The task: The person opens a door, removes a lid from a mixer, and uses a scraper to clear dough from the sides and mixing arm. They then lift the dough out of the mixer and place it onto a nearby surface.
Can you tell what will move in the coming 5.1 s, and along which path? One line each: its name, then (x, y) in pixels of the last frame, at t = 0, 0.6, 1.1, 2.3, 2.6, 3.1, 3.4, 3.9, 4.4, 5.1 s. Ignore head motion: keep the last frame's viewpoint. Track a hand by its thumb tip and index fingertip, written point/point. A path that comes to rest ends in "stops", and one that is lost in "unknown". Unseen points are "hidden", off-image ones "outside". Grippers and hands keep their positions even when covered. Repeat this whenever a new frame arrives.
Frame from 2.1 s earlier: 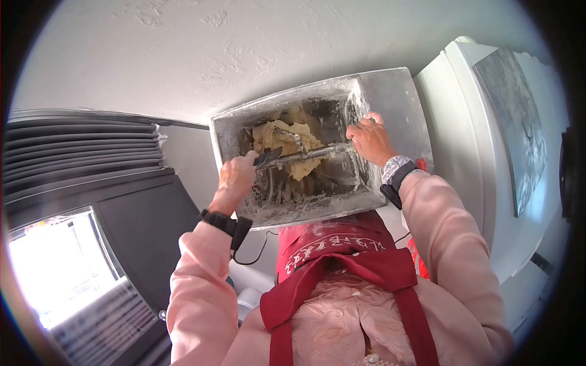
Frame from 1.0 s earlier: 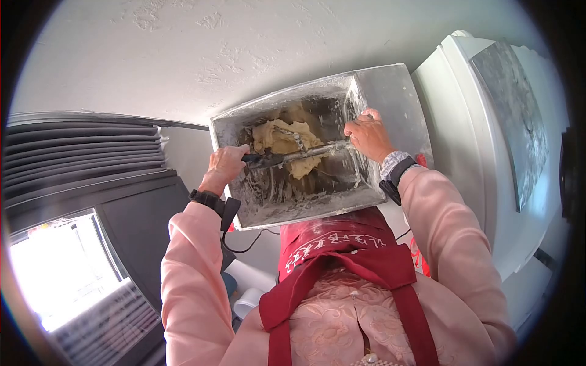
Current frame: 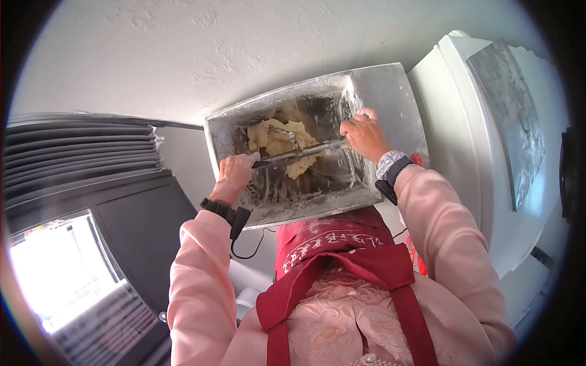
large knife with blue handle: (269, 162) (251, 167) (213, 179) (209, 180) (208, 178) (212, 179) (213, 180) (210, 177) (211, 177) (206, 177)
pale yellow lump of dough: (285, 145) (285, 145) (285, 145) (278, 142) (278, 140) (274, 140) (275, 139) (274, 141) (275, 140) (265, 145)
left hand: (250, 164)/(258, 161) (228, 203)/(220, 199) (224, 216)/(221, 216) (225, 207)/(225, 210) (225, 207)/(225, 210) (229, 209)/(226, 211) (230, 210)/(227, 212) (227, 208)/(225, 210) stops
right hand: (351, 133)/(349, 135) (350, 134)/(347, 136) (291, 165)/(288, 163) (280, 166)/(269, 156) (278, 167)/(269, 158) (266, 169)/(266, 160) (271, 174)/(270, 164) (277, 167)/(271, 156) (274, 163)/(274, 160) (277, 158)/(273, 154)

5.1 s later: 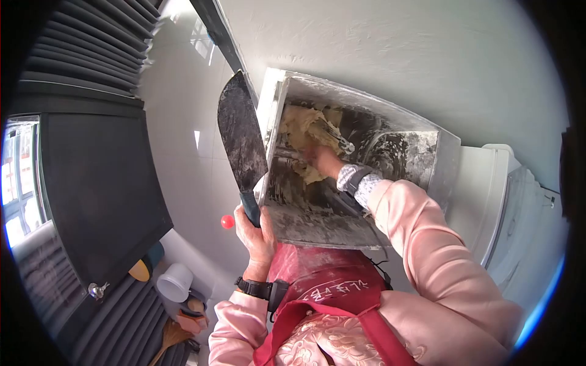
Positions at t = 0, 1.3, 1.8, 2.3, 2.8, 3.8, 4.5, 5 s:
large knife with blue handle: (244, 151) (257, 151) (257, 151) (299, 159) (318, 165) (323, 168) stops
pale yellow lump of dough: (309, 138) (305, 139) (308, 139) (347, 199) stops
left hand: (262, 207)/(253, 207) (266, 211)/(253, 205) (266, 212)/(253, 205) (272, 216)/(262, 203) (284, 213)/(278, 200) (287, 214)/(284, 200) (288, 214)/(284, 199) unknown
right hand: (307, 157)/(304, 150) (299, 163)/(305, 141) (318, 180)/(313, 163) (409, 232)/(408, 234) (432, 232)/(439, 234) (442, 221)/(441, 227) stops

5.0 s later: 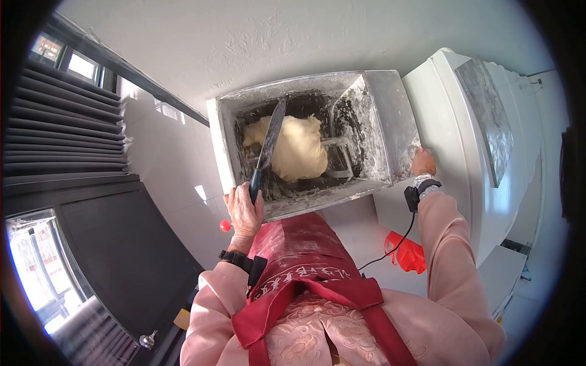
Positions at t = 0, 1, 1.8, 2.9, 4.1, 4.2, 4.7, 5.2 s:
pale yellow lump of dough: (295, 147) (295, 147) (271, 143) (278, 136) (286, 150) (286, 150) (287, 142) (290, 150)
right hand: (420, 148)/(423, 154) (416, 149)/(421, 153) (289, 142)/(293, 124) (307, 183)/(307, 154) (307, 140)/(310, 135) (307, 136)/(310, 130) (323, 186)/(309, 163) (327, 132)/(322, 130)

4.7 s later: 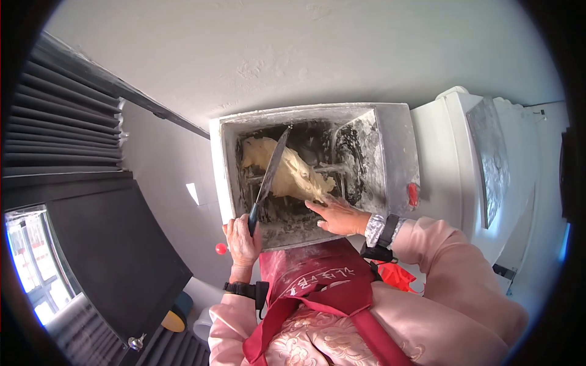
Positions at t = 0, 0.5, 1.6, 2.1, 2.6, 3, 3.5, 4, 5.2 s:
pale yellow lump of dough: (289, 171) (290, 172) (290, 172) (290, 172) (290, 172) (290, 172) (284, 176) (278, 183) (286, 171)
right hand: (322, 221)/(310, 197) (329, 159)/(324, 156) (323, 146)/(323, 150) (317, 163)/(322, 163) (318, 144)/(319, 143) (314, 173)/(310, 167) (300, 204)/(301, 191) (297, 226)/(290, 208) (312, 172)/(308, 165)

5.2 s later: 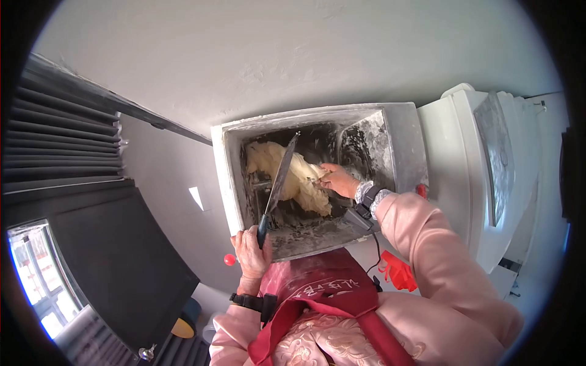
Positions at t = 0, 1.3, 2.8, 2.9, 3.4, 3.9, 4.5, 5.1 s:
large knife with blue handle: (277, 189) (236, 189) (261, 181) (262, 178) (255, 186) (240, 195) (229, 190) (215, 183)
pale yellow lump of dough: (293, 178) (289, 178) (291, 184) (292, 183) (288, 179) (291, 181) (288, 195) (313, 261)
left hand: (267, 237)/(259, 228) (223, 241)/(215, 233) (247, 229)/(238, 221) (248, 226)/(238, 219) (233, 235)/(225, 225) (223, 242)/(215, 233) (200, 241)/(194, 228) (181, 218)/(183, 192)
right hand: (320, 177)/(315, 169) (320, 180)/(313, 172) (307, 212)/(300, 201) (311, 216)/(301, 203) (308, 210)/(314, 197) (300, 202)/(304, 198) (299, 213)/(298, 207) (358, 308)/(354, 266)

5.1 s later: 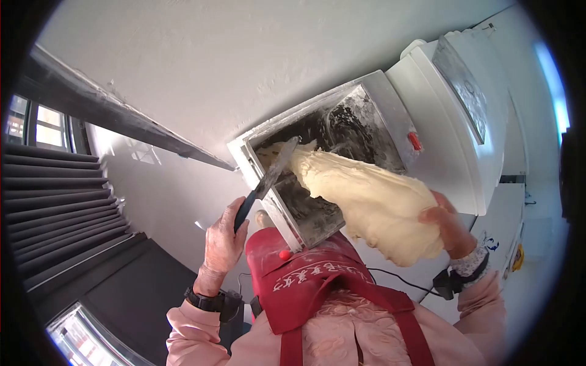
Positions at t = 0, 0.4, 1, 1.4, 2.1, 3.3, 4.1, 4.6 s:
large knife with blue handle: (268, 181) (254, 195) (298, 204) (313, 216) (301, 205) (317, 239) (462, 244) (506, 156)
pale yellow lump of dough: (375, 201) (374, 157) (310, 147) (306, 151) (305, 153) (324, 187) (523, 140) (536, 108)
left hand: (246, 224)/(242, 199) (237, 246)/(228, 224) (306, 248)/(291, 233) (319, 261)/(305, 245) (312, 233)/(295, 217) (325, 268)/(312, 254) (430, 292)/(432, 250) (490, 197)/(484, 155)
right hand: (422, 212)/(402, 192) (426, 142)/(413, 124) (322, 162)/(315, 149) (312, 144)/(302, 149) (343, 143)/(338, 121) (340, 192)/(326, 173) unknown

